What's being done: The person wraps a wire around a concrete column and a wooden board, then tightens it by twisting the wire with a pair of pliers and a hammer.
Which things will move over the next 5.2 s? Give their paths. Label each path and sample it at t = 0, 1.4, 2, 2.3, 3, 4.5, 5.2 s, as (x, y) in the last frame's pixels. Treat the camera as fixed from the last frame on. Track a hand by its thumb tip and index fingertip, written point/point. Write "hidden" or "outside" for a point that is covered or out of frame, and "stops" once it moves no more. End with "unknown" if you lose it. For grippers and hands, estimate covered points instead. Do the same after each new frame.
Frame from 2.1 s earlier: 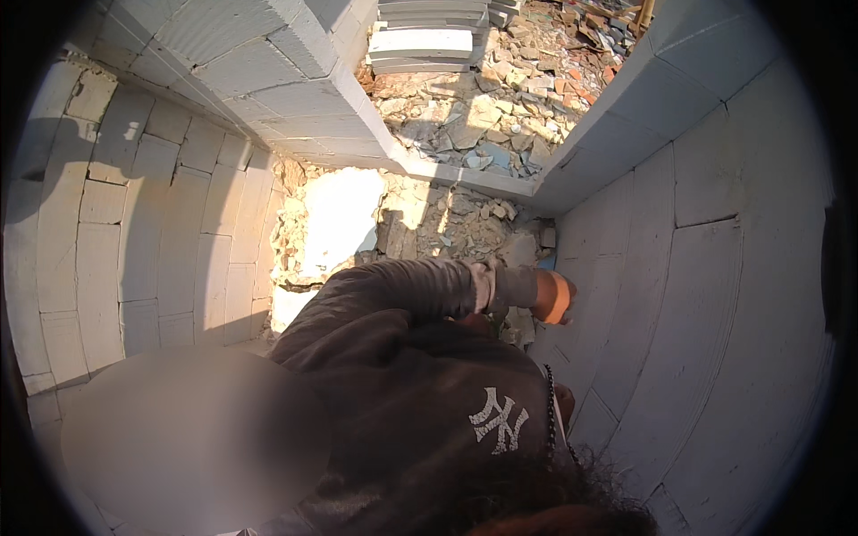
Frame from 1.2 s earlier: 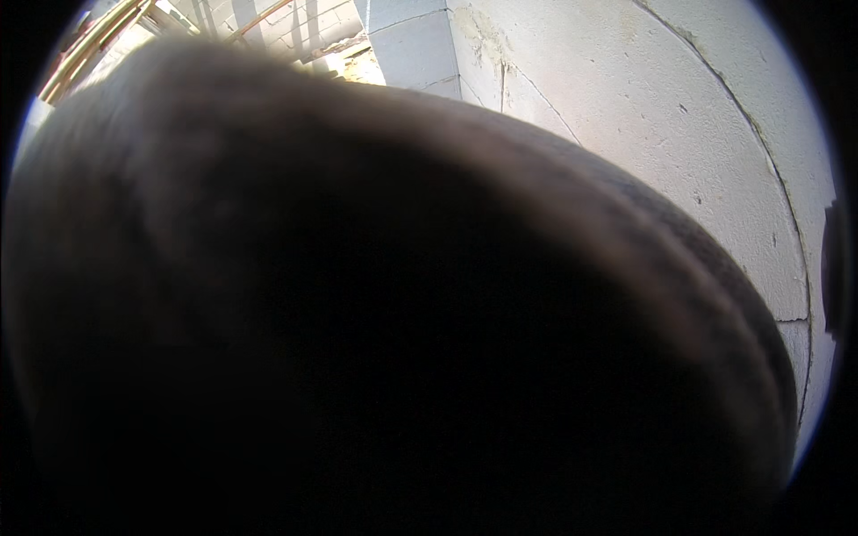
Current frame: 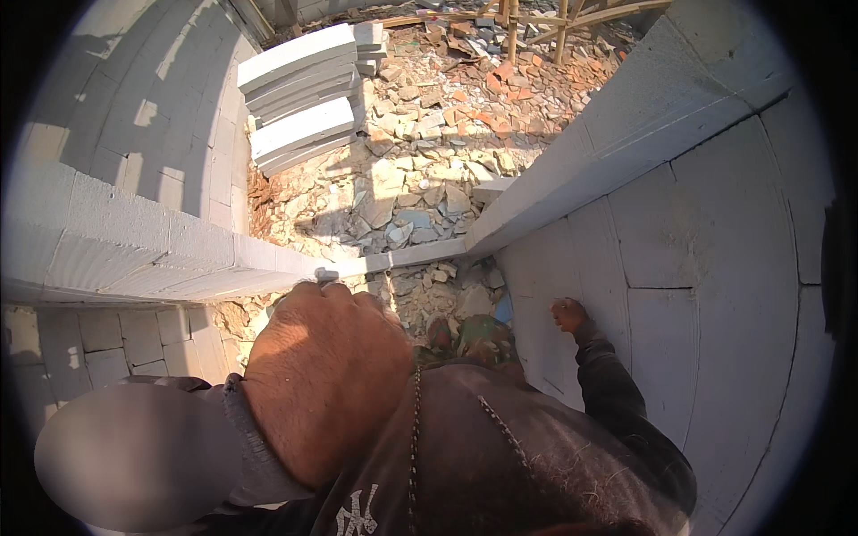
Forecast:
left hand: (369, 343)/(362, 327) (317, 214)/(320, 218) (340, 61)/(341, 68) (381, 61)/(382, 68) (472, 46)/(470, 54) (526, 38)/(520, 40) (598, 36)/(595, 39)
right hand: (551, 311)/(552, 315) (494, 253)/(494, 262) (435, 204)/(444, 206) (469, 193)/(461, 199) (531, 174)/(535, 180) (617, 104)/(613, 108) (659, 81)/(656, 83)

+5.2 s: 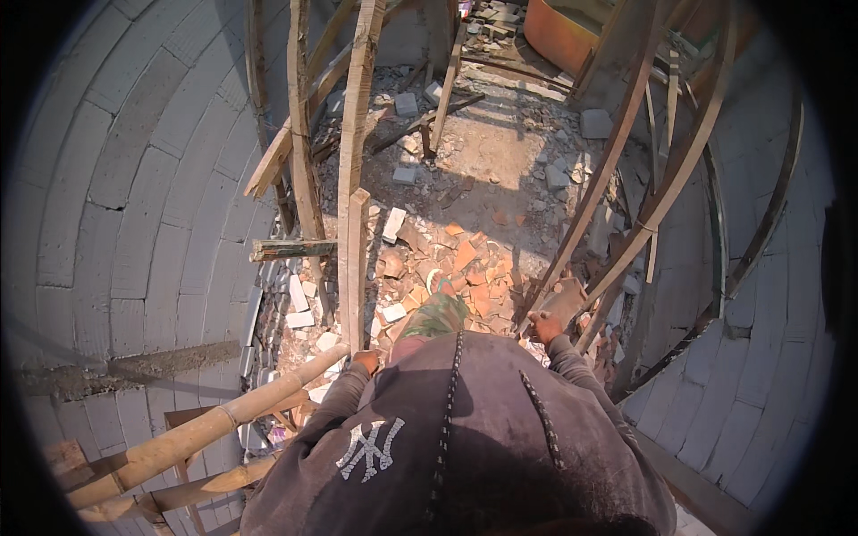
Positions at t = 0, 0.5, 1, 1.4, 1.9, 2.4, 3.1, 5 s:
dark wooden batten: (429, 118) (429, 118) (429, 118) (429, 118) (429, 118) (426, 119) (408, 81) (495, 168)
left hand: (380, 350)/(382, 352) (429, 181)/(430, 186) (411, 174)/(411, 181) (427, 131)/(425, 137) (411, 145)/(419, 149) (413, 143)/(415, 145) (415, 113)/(414, 114) (474, 207)/(469, 213)
right hand: (529, 313)/(527, 320) (529, 203)/(530, 214) (538, 144)/(534, 146) (520, 168)/(530, 170) (522, 159)/(534, 156) (520, 142)/(532, 143) (528, 100)/(532, 105) (465, 121)/(455, 127)

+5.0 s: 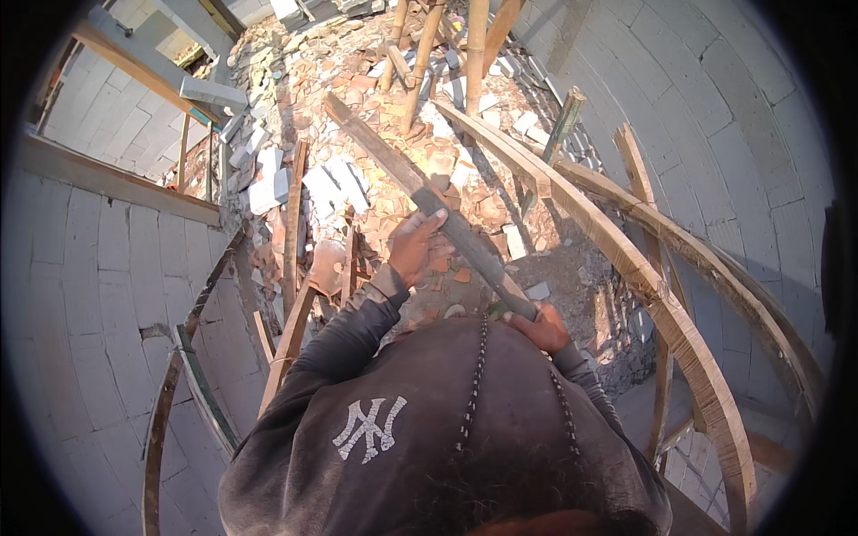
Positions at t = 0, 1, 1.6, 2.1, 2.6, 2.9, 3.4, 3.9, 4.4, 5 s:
dark wooden batten: (434, 206) (362, 59) (344, 36) (334, 32) (283, 23) (248, 10) (201, 28) (162, 42) (121, 72) (103, 92)
left hand: (441, 217)/(443, 218) (329, 261)/(331, 260) (277, 158)/(283, 158) (275, 133)/(279, 135) (233, 100)/(235, 104) (179, 58)/(173, 60) (168, 60)/(152, 62) (172, 61)/(160, 67) (173, 68)/(166, 73) (156, 86)/(154, 93)
right hand: (510, 317)/(516, 315) (419, 93)/(427, 102) (392, 59)/(403, 64) (366, 49)/(378, 50) (327, 22)/(336, 22) (288, 6)/(295, 4) (240, 16)/(245, 13) (202, 26)/(205, 25) (157, 60)/(159, 60) (122, 85)/(124, 87)

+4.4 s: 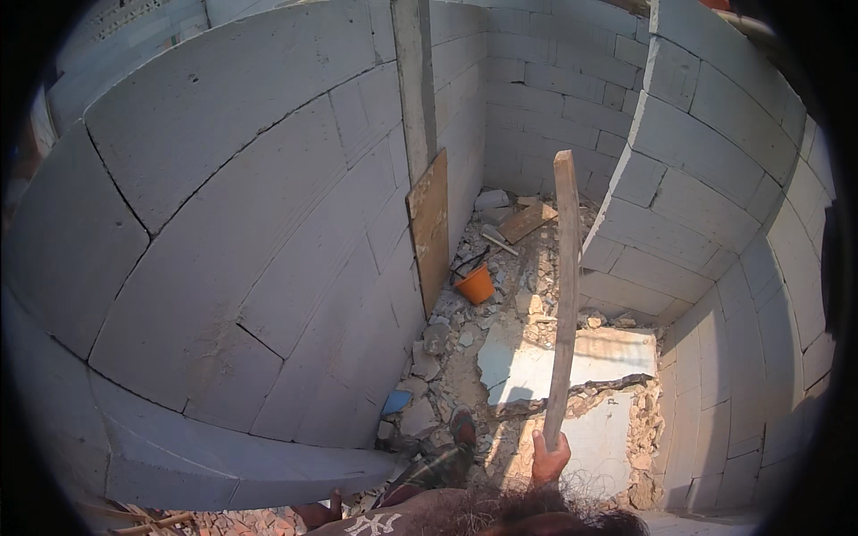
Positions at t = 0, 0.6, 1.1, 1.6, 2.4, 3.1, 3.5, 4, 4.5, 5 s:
dark wooden batten: (567, 295) (536, 226) (540, 176) (507, 159) (435, 95) (427, 76) (435, 99) (425, 59) (419, 63) (419, 66)
left hand: (338, 480)/(299, 462) (358, 420)/(328, 411) (378, 399)/(362, 405) (461, 211)/(445, 204) (452, 90)/(443, 100) (440, 68)/(427, 72) (434, 65)/(421, 59) (435, 71)/(420, 60) (434, 84)/(420, 73) (457, 74)/(456, 65)
right hand: (538, 432)/(544, 432) (547, 287)/(549, 289) (540, 166)/(532, 179) (503, 153)/(497, 161) (454, 161)/(460, 152) (439, 131)/(443, 125) (430, 114)/(437, 107) (432, 102)/(434, 91) (430, 121)/(430, 110) (430, 135)/(430, 126)

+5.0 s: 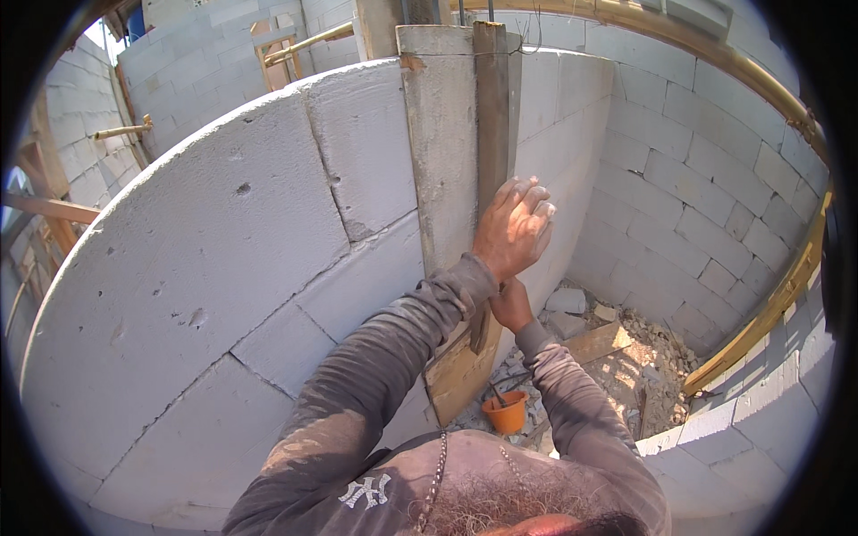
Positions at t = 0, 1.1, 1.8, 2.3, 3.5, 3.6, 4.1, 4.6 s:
thin tie wire: (526, 46) (526, 46) (526, 46) (526, 46) (503, 66) (504, 71) (515, 59) (512, 65)
left hand: (546, 225)/(549, 206) (521, 214)/(511, 212) stops
right hand: (486, 288)/(493, 270) (481, 291)/(493, 275) (561, 200)/(562, 189) (537, 64)/(519, 39) (516, 63)/(502, 67) (515, 67)/(505, 77) (518, 67)/(524, 55) (517, 63)/(513, 71)

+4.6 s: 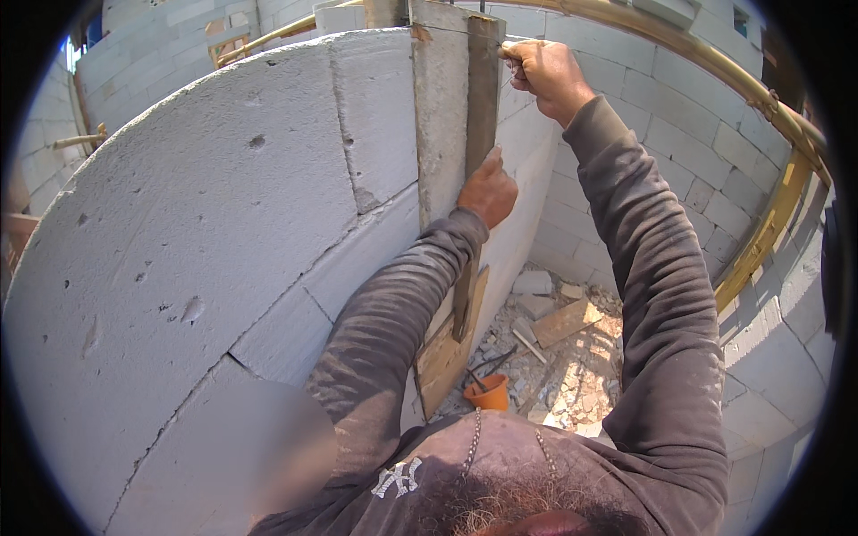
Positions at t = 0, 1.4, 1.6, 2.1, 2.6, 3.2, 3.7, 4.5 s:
dark wooden batten: (477, 158) (468, 263) (469, 262) (450, 233) (471, 314) (449, 224) (431, 221) (421, 210)
thin tie wire: (500, 47) hidden hidden hidden hidden hidden hidden (420, 57)
left hand: (505, 185)/(496, 185) (507, 190)/(496, 184) (517, 205)/(509, 191) (482, 271)/(481, 265) (487, 268)/(481, 260) (481, 266)/(483, 260) (472, 271)/(475, 266) (475, 280)/(476, 267)
right hand: (508, 45)/(504, 53) (463, 302)/(469, 291) (463, 302)/(469, 291) (464, 307)/(469, 300) outside (547, 498)/(547, 495) (589, 448)/(588, 453) (504, 242)/(505, 219)

